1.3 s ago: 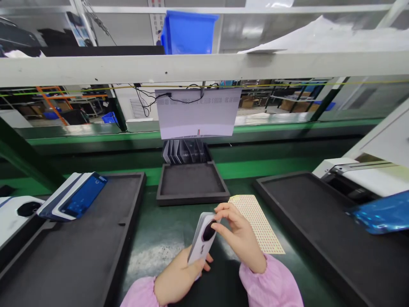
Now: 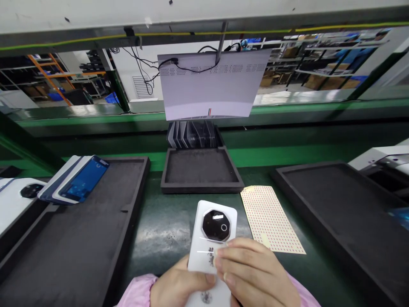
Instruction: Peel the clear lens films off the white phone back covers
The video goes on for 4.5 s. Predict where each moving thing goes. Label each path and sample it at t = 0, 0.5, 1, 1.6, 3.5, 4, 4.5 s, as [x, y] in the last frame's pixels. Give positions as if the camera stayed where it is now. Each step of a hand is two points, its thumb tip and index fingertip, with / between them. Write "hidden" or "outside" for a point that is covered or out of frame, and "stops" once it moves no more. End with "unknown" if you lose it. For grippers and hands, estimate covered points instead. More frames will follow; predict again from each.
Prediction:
white phone back cover: [212, 256] [212, 257] [212, 257] [211, 254] hidden hidden [214, 245]
left hand: [217, 280]/[226, 262] [218, 282]/[226, 263] [219, 285]/[228, 262] [219, 278]/[238, 284] outside unknown
right hand: [230, 286]/[211, 280] [237, 280]/[217, 277] [237, 277]/[218, 276] [236, 266]/[221, 263] unknown

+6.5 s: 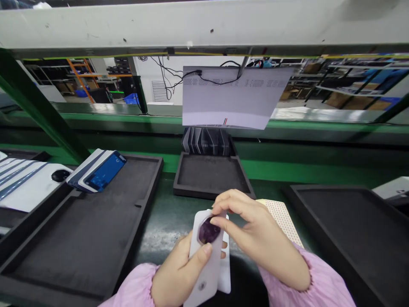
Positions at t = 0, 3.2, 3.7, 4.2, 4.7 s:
left hand: [210, 245]/[220, 245] [196, 251]/[204, 235] [196, 249]/[204, 236] [197, 249]/[204, 237] [198, 247]/[206, 239]
right hand: [216, 215]/[216, 220] [215, 270]/[209, 284] unknown

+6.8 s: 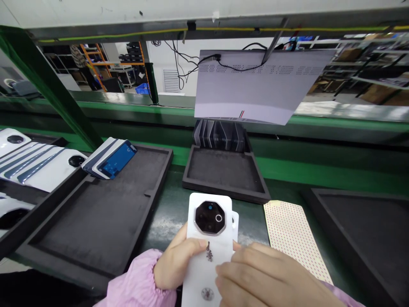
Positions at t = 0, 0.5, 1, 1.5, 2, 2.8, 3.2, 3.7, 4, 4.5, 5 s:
white phone back cover: [209, 253] [208, 250] [208, 249] [208, 249] [208, 248] [208, 249] [206, 243] [211, 235] [210, 233] stops
left hand: [208, 241]/[216, 224] [206, 236]/[211, 220] [209, 237]/[213, 221] [207, 237]/[211, 218] [206, 237]/[208, 218] [205, 238]/[208, 219] [207, 230]/[219, 223] [217, 224]/[220, 204] [218, 224]/[216, 198] [218, 223]/[217, 197] [219, 224]/[220, 200]

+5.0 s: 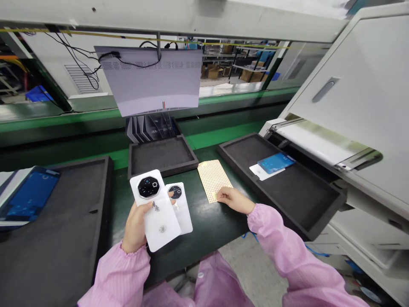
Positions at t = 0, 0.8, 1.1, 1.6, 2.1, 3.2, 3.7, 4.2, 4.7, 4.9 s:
white phone back cover: [156, 210] [159, 224] [160, 225] stops
left hand: [156, 200]/[157, 184] [159, 213]/[165, 200] [160, 215]/[165, 200] [161, 217]/[163, 202] [163, 219]/[165, 200] [163, 216]/[165, 195] [164, 217]/[165, 196] [165, 218]/[166, 198] [164, 220]/[166, 201] [164, 220]/[166, 203]
right hand: [218, 199]/[220, 201] [187, 188]/[189, 195] [167, 190]/[163, 199] [166, 191]/[160, 199] [164, 191]/[158, 199] [173, 197]/[157, 196] [171, 198]/[154, 199] stops

